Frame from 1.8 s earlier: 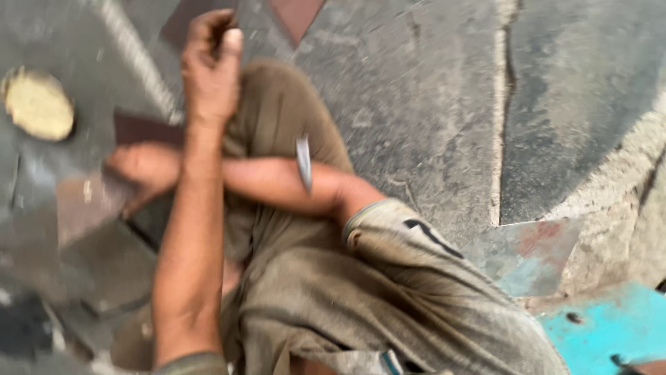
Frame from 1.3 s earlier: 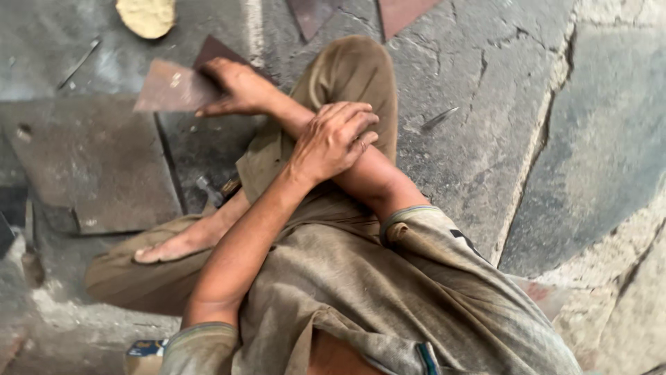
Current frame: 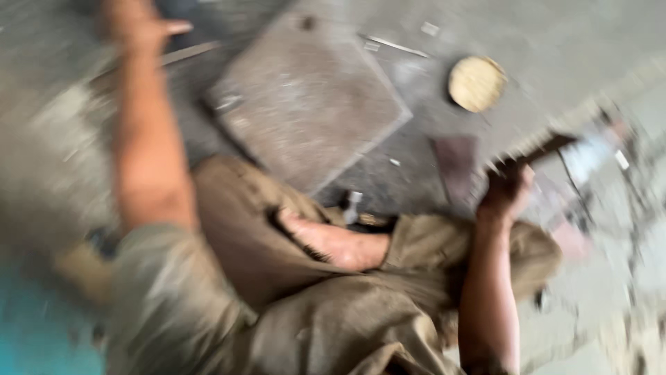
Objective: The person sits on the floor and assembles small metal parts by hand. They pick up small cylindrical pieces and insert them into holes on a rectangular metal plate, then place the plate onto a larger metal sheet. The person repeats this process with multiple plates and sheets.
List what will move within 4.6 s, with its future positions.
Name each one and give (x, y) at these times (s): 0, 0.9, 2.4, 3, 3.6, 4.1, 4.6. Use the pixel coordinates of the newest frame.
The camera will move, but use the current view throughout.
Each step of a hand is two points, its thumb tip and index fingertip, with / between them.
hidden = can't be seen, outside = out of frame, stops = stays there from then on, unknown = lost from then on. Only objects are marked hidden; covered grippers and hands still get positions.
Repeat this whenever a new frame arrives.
brown tapered template plate with four holes: (533, 154) (559, 174) (399, 196) (381, 199) (397, 202) (405, 205) (407, 203)
maroon tapered metal plate: (455, 165) (455, 165) (363, 198) (358, 200) hidden hidden hidden
dark blue-grey tapered metal sheet: (179, 23) (260, 65) hidden hidden hidden hidden hidden
left hand: (183, 23)/outside (250, 72)/(247, 66) (358, 183)/(375, 167) (361, 186)/(382, 170) (362, 187)/(382, 172) (373, 191)/(394, 177) (374, 187)/(393, 173)
right hand: (529, 171)/(520, 160) (573, 191)/(559, 161) (420, 221)/(422, 175) (403, 220)/(404, 175) (452, 210)/(451, 182) (449, 208)/(441, 195) (437, 228)/(445, 190)

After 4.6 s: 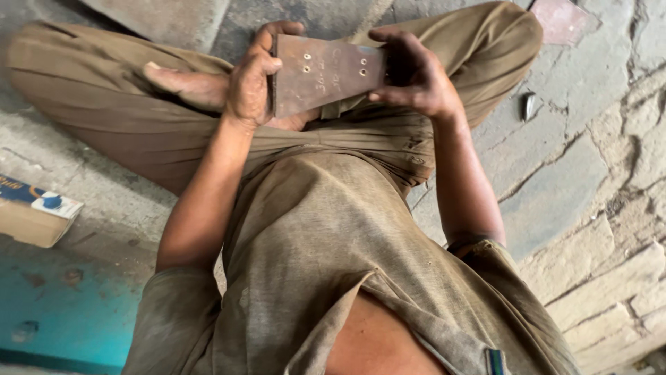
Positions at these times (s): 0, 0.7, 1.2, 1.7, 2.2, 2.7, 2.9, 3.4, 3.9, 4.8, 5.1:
brown tapered template plate with four holes: (327, 73) (329, 73) (329, 72) (332, 76) (330, 76) (330, 75) (331, 75) (330, 77) (328, 73) (327, 53) (327, 55)
left hand: (272, 61)/(295, 30) (279, 66)/(300, 36) (292, 72)/(300, 37) (294, 77)/(303, 43) (304, 73)/(306, 44) (303, 73)/(303, 39) (302, 73)/(307, 40) (304, 74)/(308, 45) (302, 70)/(305, 44) (304, 54)/(302, 25) (304, 54)/(301, 26)
right hand: (373, 98)/(377, 38) (374, 98)/(376, 43) (373, 98)/(376, 45) (375, 97)/(376, 45) (372, 97)/(375, 45) (372, 98)/(375, 43) (372, 98)/(375, 45) (372, 97)/(373, 43) (401, 55)/outside outside unknown

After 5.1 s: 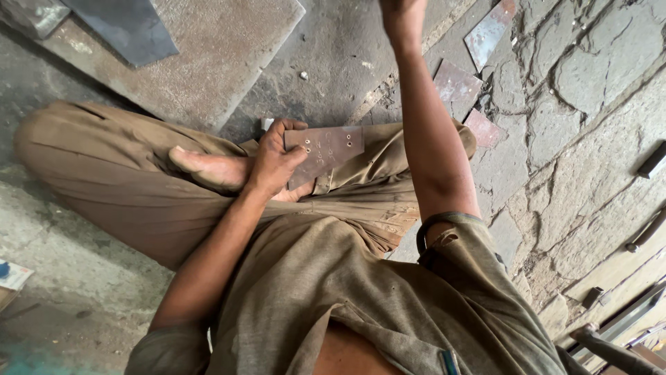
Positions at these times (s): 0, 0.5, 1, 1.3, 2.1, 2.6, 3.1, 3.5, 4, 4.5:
brown tapered template plate with four holes: (324, 151) (318, 146) (316, 147) (316, 148) (309, 146) (310, 144) (309, 145) (316, 145) (316, 143) (314, 150)
thin marking stick: hidden (364, 152) (342, 155) (343, 155) (297, 166) (294, 164) (292, 165) (342, 72) outside hidden
left hand: (304, 149)/(304, 128) (297, 147)/(294, 126) (297, 146)/(293, 125) (297, 146)/(294, 125) (295, 144)/(291, 125) (299, 144)/(293, 126) (297, 145)/(292, 126) (296, 144)/(292, 122) (298, 144)/(296, 123) (296, 146)/(296, 125)

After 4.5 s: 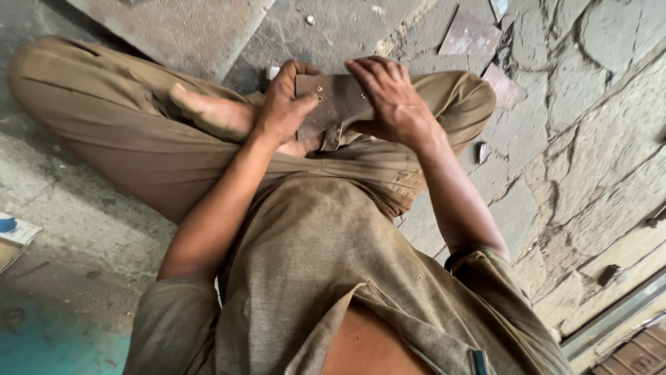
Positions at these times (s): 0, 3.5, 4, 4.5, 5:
brown tapered template plate with four holes: (333, 102) (517, 18) (500, 9) (511, 22) (386, 73)
dark blue-grey tapered metal sheet: hidden hidden outside outside (298, 106)
right hand: (356, 128)/(354, 60) (505, 52)/(483, 11) (487, 50)/(460, 21) (496, 62)/(471, 23) (407, 118)/(423, 44)

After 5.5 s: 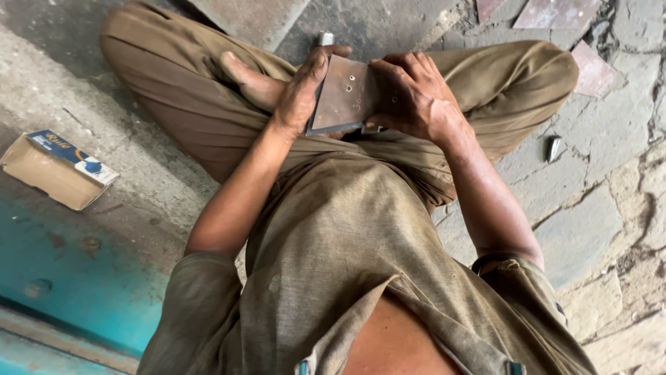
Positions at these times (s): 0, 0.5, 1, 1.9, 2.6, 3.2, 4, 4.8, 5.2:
brown tapered template plate with four holes: (349, 94) (355, 100) (364, 95) (366, 99) (365, 103) (365, 104) (370, 105) stops
dark blue-grey tapered metal sheet: (333, 127) (343, 130) (367, 106) (369, 107) (367, 110) (368, 110) (373, 110) stops
left hand: (323, 63)/(346, 50) (339, 94)/(340, 62) (341, 90)/(338, 59) (342, 94)/(342, 68) (341, 97)/(343, 72) (341, 101)/(344, 74) (347, 100)/(354, 72) (359, 101)/(363, 73) (360, 100)/(367, 76)
right hand: (371, 124)/(377, 61) (376, 127)/(378, 64) (414, 92)/(413, 72) (411, 91)/(415, 70) (411, 95)/(412, 78) (411, 97)/(412, 86) (416, 93)/(414, 80) stops

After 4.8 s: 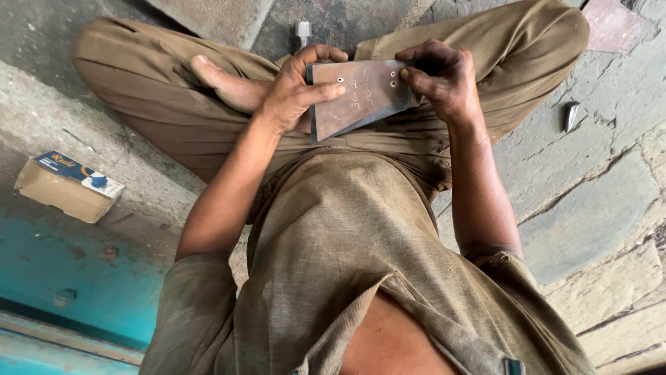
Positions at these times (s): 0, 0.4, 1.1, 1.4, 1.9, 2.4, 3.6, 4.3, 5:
brown tapered template plate with four holes: (357, 94) (358, 95) (356, 95) (356, 95) (355, 91) (368, 90) (363, 80) (355, 81) (354, 81)
dark blue-grey tapered metal sheet: (361, 100) (362, 101) (360, 101) (360, 101) (359, 97) (371, 99) (366, 87) (358, 86) (359, 86)
left hand: (339, 93)/(342, 62) (342, 91)/(346, 65) (335, 83)/(347, 64) (336, 81)/(346, 64) (331, 78)/(340, 61) (340, 76)/(348, 57) (337, 71)/(343, 52) (332, 72)/(338, 52) (330, 72)/(337, 51)
right hand: (406, 73)/(404, 60) (405, 73)/(403, 59) (404, 70)/(400, 57) (404, 70)/(398, 53) (421, 39)/(415, 18) outside unknown

